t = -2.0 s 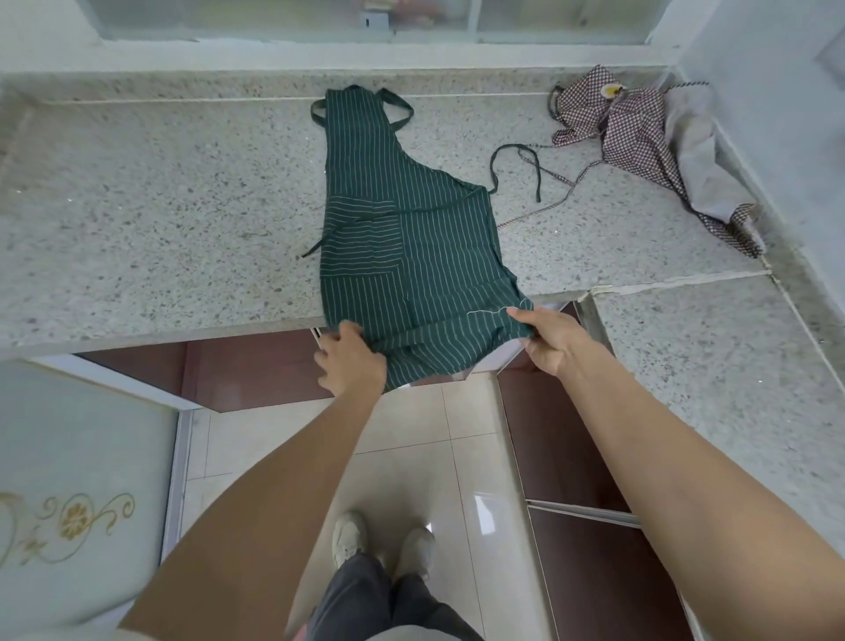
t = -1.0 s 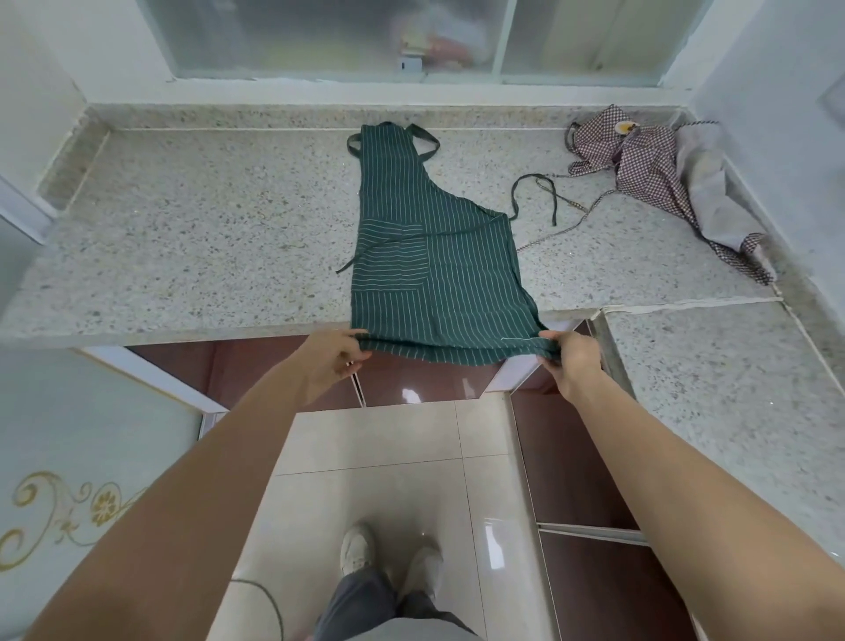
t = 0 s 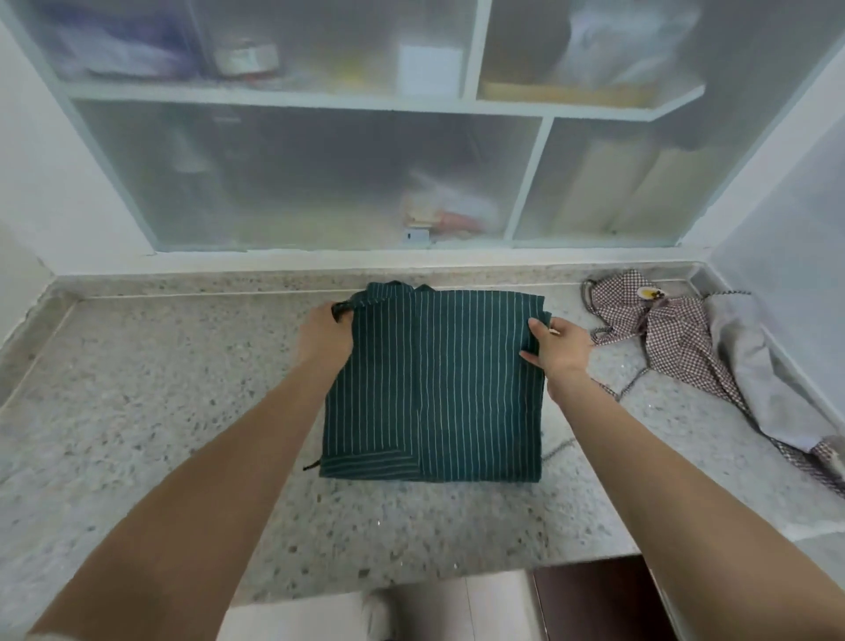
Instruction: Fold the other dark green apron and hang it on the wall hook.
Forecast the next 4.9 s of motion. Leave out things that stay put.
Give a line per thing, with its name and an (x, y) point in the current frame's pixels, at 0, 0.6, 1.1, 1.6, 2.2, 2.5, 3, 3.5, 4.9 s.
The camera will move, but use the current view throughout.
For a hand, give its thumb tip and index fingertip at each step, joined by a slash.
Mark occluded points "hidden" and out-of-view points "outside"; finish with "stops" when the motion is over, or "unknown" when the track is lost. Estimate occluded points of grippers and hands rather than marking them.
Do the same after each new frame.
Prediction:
dark green striped apron: (433, 386) (429, 365) (430, 365) (434, 356) (424, 353) stops
left hand: (345, 308)/(345, 315) (364, 277)/(357, 284) (364, 277)/(356, 287) (399, 303)/(397, 265) (455, 416)/(447, 363) (453, 424)/(448, 368) (516, 374)/(499, 378) (471, 397)/(472, 381) (507, 411)/(470, 364)
right hand: (532, 321)/(535, 323) (492, 286)/(496, 288) (493, 288)/(491, 293) (487, 312)/(494, 297) (523, 402)/(514, 397) (523, 405)/(509, 407) (522, 397)/(514, 399) (518, 408)/(510, 396) (562, 383)/(552, 378)

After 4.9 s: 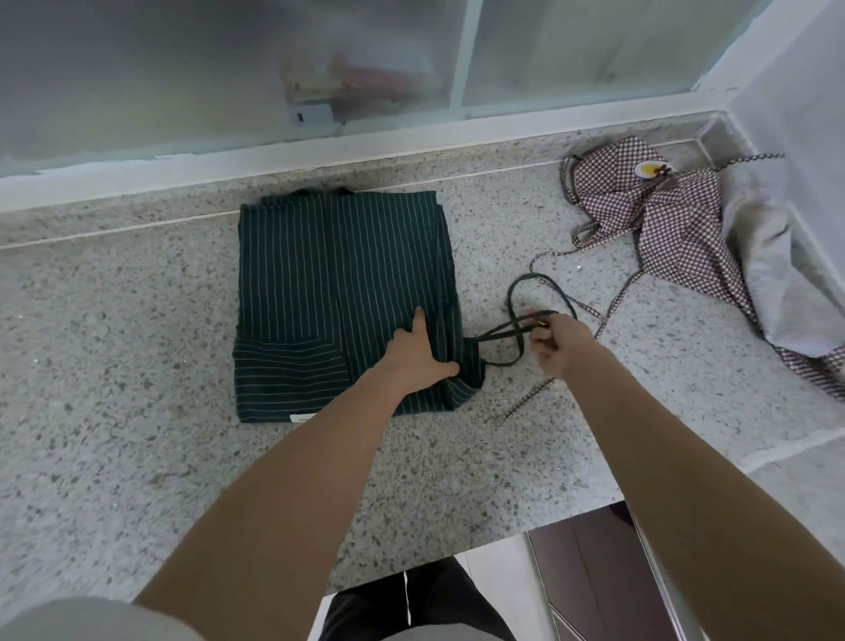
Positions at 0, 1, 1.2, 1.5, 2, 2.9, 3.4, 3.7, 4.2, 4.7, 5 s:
dark green striped apron: (349, 304) (363, 307) (360, 312) (363, 313) (358, 313) (361, 311) (345, 312) (366, 316) (348, 308) (331, 300) (338, 294)
left hand: (465, 365)/(417, 303) (403, 356)/(407, 330) (319, 363)/(300, 332) (258, 369)/(246, 374) (257, 378)/(251, 387) (323, 425)/(310, 364) (285, 383)/(260, 328) (291, 402)/(290, 372) (185, 259)/(200, 265) (181, 277)/(194, 289) (241, 291)/(248, 293)
right hand: (535, 317)/(523, 316) (469, 343)/(469, 311) (451, 342)/(470, 318) (482, 359)/(463, 312) (396, 395)/(431, 322) (389, 444)/(388, 347) (388, 339)/(394, 357) (403, 313)/(406, 311) (434, 296)/(453, 289) (409, 231)/(419, 236) (432, 235)/(441, 240)

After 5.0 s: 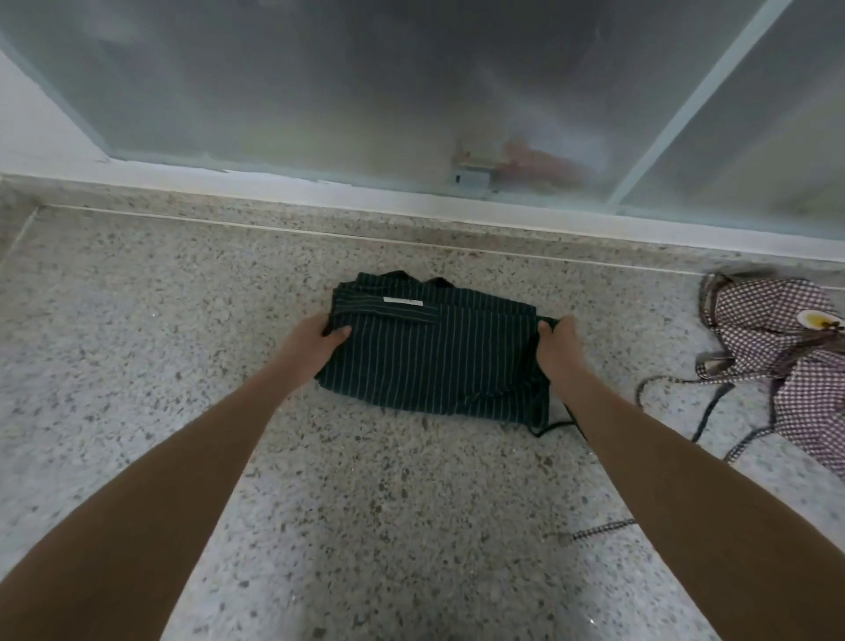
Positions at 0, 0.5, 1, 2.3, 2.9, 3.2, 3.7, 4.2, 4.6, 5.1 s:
dark green striped apron: (436, 350) (442, 339) (430, 339) (428, 335) (500, 331) (490, 330) (493, 332) (495, 335) stops
left hand: (352, 324)/(356, 324) (339, 299)/(340, 314) (347, 320)/(333, 312) (370, 332)/(354, 311) (492, 332)/(466, 269) (545, 354)/(515, 297) (542, 343)/(503, 316) (540, 344)/(532, 340) (535, 338)/(547, 329) (536, 347)/(538, 303)
right hand: (546, 320)/(552, 325) (523, 340)/(526, 338) (506, 342)/(535, 299) (413, 385)/(441, 302) (553, 338)/(546, 332) (568, 333)/(547, 343) (547, 328)/(543, 337) (554, 328)/(543, 335) (550, 325)/(539, 327) (539, 375)/(541, 374)

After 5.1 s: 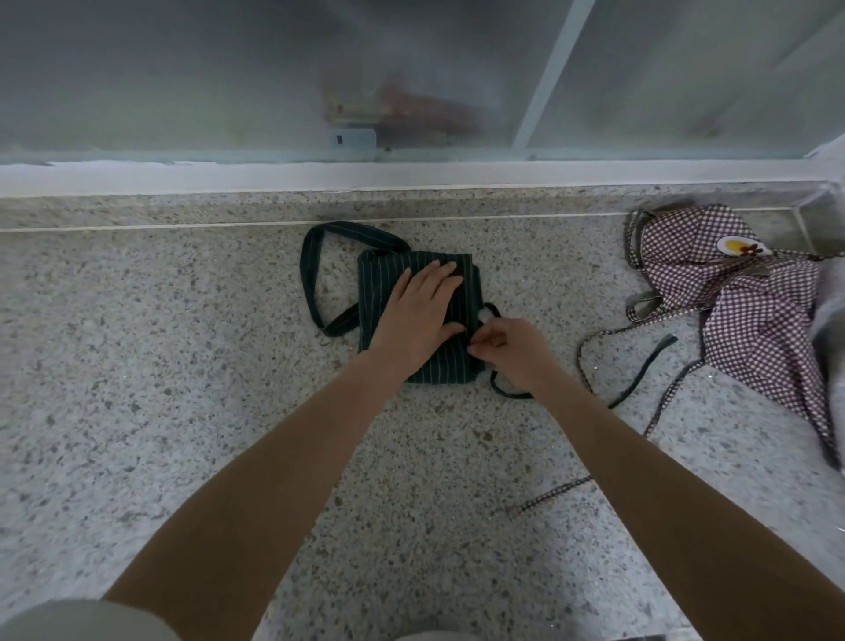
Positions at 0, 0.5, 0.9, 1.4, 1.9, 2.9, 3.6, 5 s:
dark green striped apron: (419, 315) (419, 316) (419, 319) (419, 319) (420, 314) (413, 317) (422, 332) (440, 370)
left hand: (459, 318)/(456, 269) (434, 339)/(430, 297) (435, 346)/(430, 299) (439, 349)/(429, 300) (465, 355)/(466, 302) (368, 294)/(352, 274) (395, 306)/(407, 274) (398, 299)/(361, 293)
right hand: (467, 347)/(470, 346) (452, 374)/(456, 371) (459, 372)/(471, 389) (457, 358)/(464, 371) (480, 352)/(483, 322) (455, 382)/(456, 276) (442, 300)/(451, 271) (456, 328)/(446, 307)

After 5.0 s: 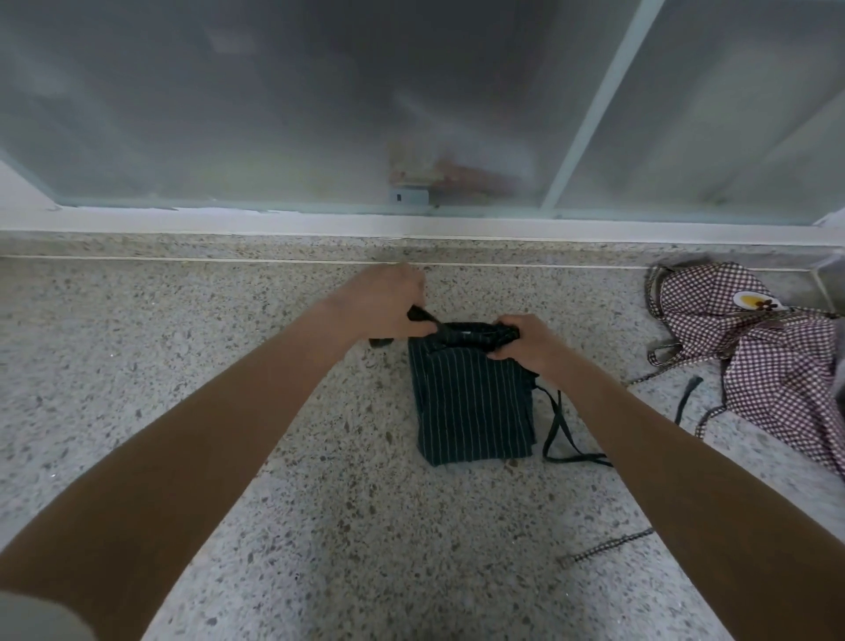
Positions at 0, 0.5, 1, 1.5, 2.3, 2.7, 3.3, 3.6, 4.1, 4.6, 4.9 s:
dark green striped apron: (473, 393) (455, 393) (443, 384) (441, 384) (438, 407) (444, 417) (450, 402) (441, 404) (429, 408) (427, 395) (425, 395)
left hand: (441, 326)/(409, 320) (443, 356)/(414, 344) (418, 332)/(408, 316) (401, 352)/(395, 354) (403, 403)/(389, 363) (428, 462)/(427, 420) (396, 428)/(434, 395) (392, 430)/(428, 401) (383, 467)/(414, 446) (357, 418)/(349, 392) (376, 429)/(368, 420)
right hand: (488, 358)/(480, 339) (479, 366)/(480, 353) (476, 353)/(481, 351) (479, 378)/(485, 367) (470, 397)/(469, 382) (483, 406)/(472, 388) (485, 417)/(464, 387) (478, 414)/(458, 383) (444, 416)/(448, 381) (443, 399)/(449, 359) (439, 395)/(444, 360)

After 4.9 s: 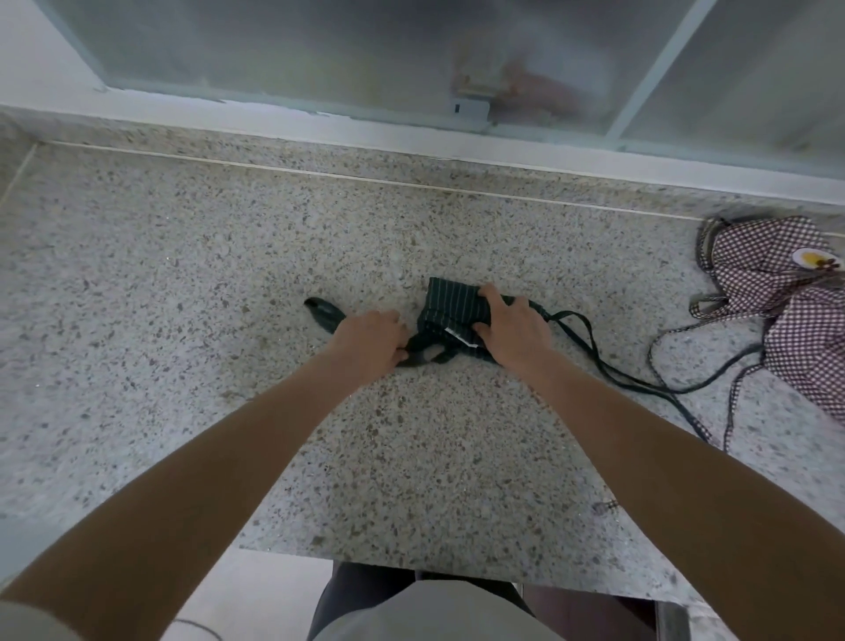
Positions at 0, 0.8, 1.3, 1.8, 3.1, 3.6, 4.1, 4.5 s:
dark green striped apron: (462, 317) (476, 316) (504, 328) (517, 324) (444, 145) (372, 109) (403, 215) (420, 192)
left hand: (412, 343)/(403, 336) (460, 322)/(442, 318) (481, 314)/(472, 263) (525, 309)/(519, 287) (469, 197)/(447, 172) (395, 151)/(371, 130) (404, 248)/(403, 195) (392, 235)/(412, 179)
right hand: (476, 319)/(483, 287) (487, 344)/(469, 303) (517, 313)/(504, 311) (527, 297)/(521, 325) (485, 156)/(487, 158) (441, 193)/(431, 209) (397, 186)/(405, 195) (438, 182)/(424, 196)

